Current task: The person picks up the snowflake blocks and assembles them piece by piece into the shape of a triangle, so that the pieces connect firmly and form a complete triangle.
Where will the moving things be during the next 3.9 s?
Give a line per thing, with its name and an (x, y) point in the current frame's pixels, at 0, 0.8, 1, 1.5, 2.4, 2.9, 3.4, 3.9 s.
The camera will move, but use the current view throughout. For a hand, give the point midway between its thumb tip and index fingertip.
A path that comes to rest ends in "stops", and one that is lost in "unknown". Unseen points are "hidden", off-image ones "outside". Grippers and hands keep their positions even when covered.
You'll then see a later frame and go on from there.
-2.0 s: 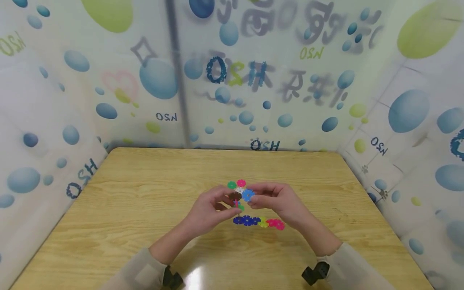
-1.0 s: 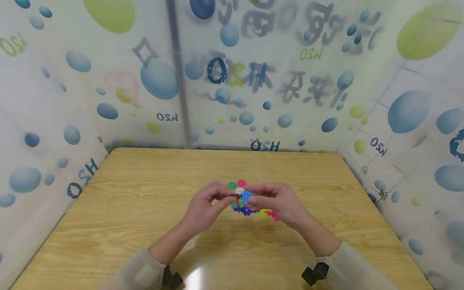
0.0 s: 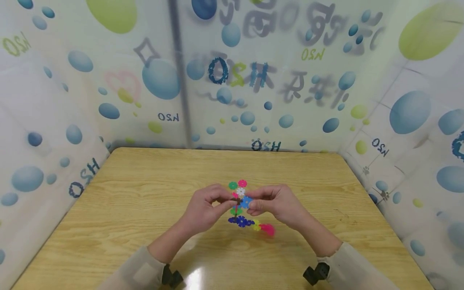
light blue snowflake block: (246, 202) (245, 201) (245, 199) (241, 197) stops
blue snowflake block: hidden hidden hidden (239, 206) (243, 207) (246, 206) (253, 197) (251, 195)
left hand: (233, 203) (233, 201) (232, 201) (228, 197) stops
right hand: (243, 200) (242, 200) (242, 198) (251, 187) (242, 206) (244, 205) (251, 197) (252, 195)

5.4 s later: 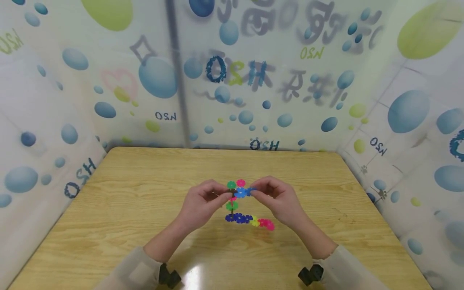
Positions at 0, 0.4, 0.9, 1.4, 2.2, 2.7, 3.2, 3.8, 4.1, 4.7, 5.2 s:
multicolored snowflake block assembly: (238, 217) (239, 218) (238, 217) (235, 216) (232, 220) (229, 217) stops
light blue snowflake block: (240, 193) (241, 194) (241, 194) (236, 194) (230, 197) (225, 194) stops
blue snowflake block: (249, 191) (249, 192) (248, 192) (243, 193) (238, 195) stops
white snowflake block: (239, 189) (239, 189) (239, 189) (239, 189) (239, 189) (239, 189) (239, 189) (243, 198) (248, 199) (253, 194) (250, 197)
right hand: (248, 191) (248, 192) (246, 193) (243, 194) (241, 193) (243, 188) (241, 195) (240, 197) (243, 199) (248, 193) (247, 195)

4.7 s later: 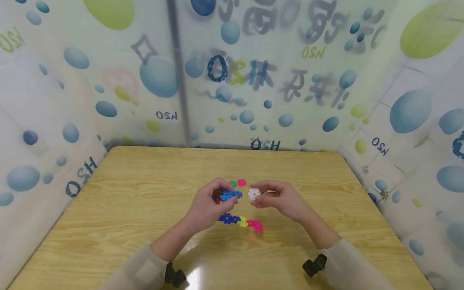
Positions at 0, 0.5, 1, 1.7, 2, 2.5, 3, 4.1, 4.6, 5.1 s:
white snowflake block: (254, 194) (251, 197) (249, 198) (246, 198) (245, 198) (246, 197) (245, 195) stops
reddish pink snowflake block: (241, 182) (241, 182) (241, 182) (241, 182) (241, 182) (241, 182) (241, 182) (241, 182) (250, 193) (251, 193)

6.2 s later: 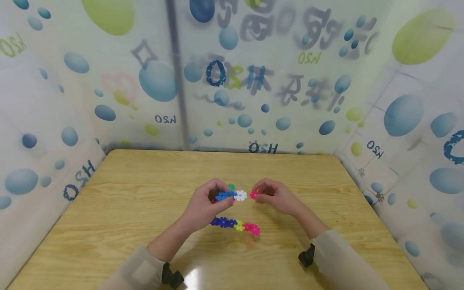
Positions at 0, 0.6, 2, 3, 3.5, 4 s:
reddish pink snowflake block: (254, 194) (254, 195) (250, 194) (244, 189) stops
right hand: (251, 195) (251, 197) (247, 197) (247, 186) (234, 196) (231, 202)

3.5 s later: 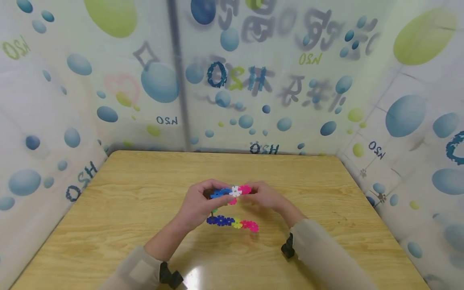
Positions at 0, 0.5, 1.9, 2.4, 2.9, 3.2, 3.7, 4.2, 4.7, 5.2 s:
multicolored snowflake block assembly: (221, 221) (221, 221) (221, 223) (221, 222) (222, 224) (222, 224) (223, 225) (224, 226) (225, 227) (227, 228)
light blue snowflake block: (218, 193) (217, 194) (218, 195) (218, 195) (218, 197) (220, 198) (222, 199) stops
blue snowflake block: (226, 191) (226, 191) (227, 193) (227, 193) (228, 195) (229, 195) (230, 197) stops
white snowflake block: (236, 191) (235, 191) (237, 194) (237, 194) (237, 195) (238, 196) (240, 197) stops
reddish pink snowflake block: (246, 189) (245, 191) (246, 192) (246, 191) (247, 193) (249, 195) (250, 197) stops
bright pink snowflake block: (233, 201) (233, 201) (238, 204) (242, 202) (257, 196) (263, 193) (261, 196) (261, 198) stops
left hand: (228, 194) (228, 194) (230, 196) (229, 196) (229, 198) (231, 199) (233, 200) stops
right hand: (235, 197) (232, 202) (235, 203) (237, 200) (252, 195) (260, 192) (259, 193) (257, 196) (255, 200) (254, 200)

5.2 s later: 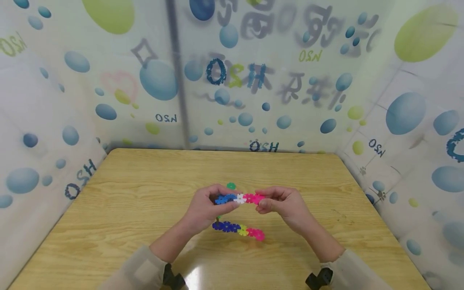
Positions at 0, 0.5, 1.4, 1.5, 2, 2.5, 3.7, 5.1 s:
multicolored snowflake block assembly: (226, 226) (226, 228) (225, 229) (225, 229) (224, 225) (218, 211) (242, 213) (240, 223)
light blue snowflake block: (221, 200) (222, 198) (222, 199) (222, 199) (216, 193) (205, 177) (224, 204) hidden
blue snowflake block: (231, 197) (230, 195) (230, 196) (230, 196) (224, 189) (210, 173) (229, 199) hidden
white snowflake block: (240, 199) (240, 197) (240, 197) (240, 197) (232, 190) (218, 171) (232, 189) (222, 203)
reddish pink snowflake block: (249, 198) (249, 196) (249, 197) (249, 197) (242, 189) (227, 167) (236, 181) (224, 195)
bright pink snowflake block: (259, 198) (258, 197) (258, 197) (258, 197) (251, 188) (236, 163) (240, 173) (227, 186)
left hand: (234, 200) (234, 198) (233, 198) (233, 198) (225, 192) (211, 174) (228, 187) (237, 201)
right hand: (253, 198) (253, 197) (254, 197) (254, 197) (257, 193) (246, 214) (253, 200) (249, 210)

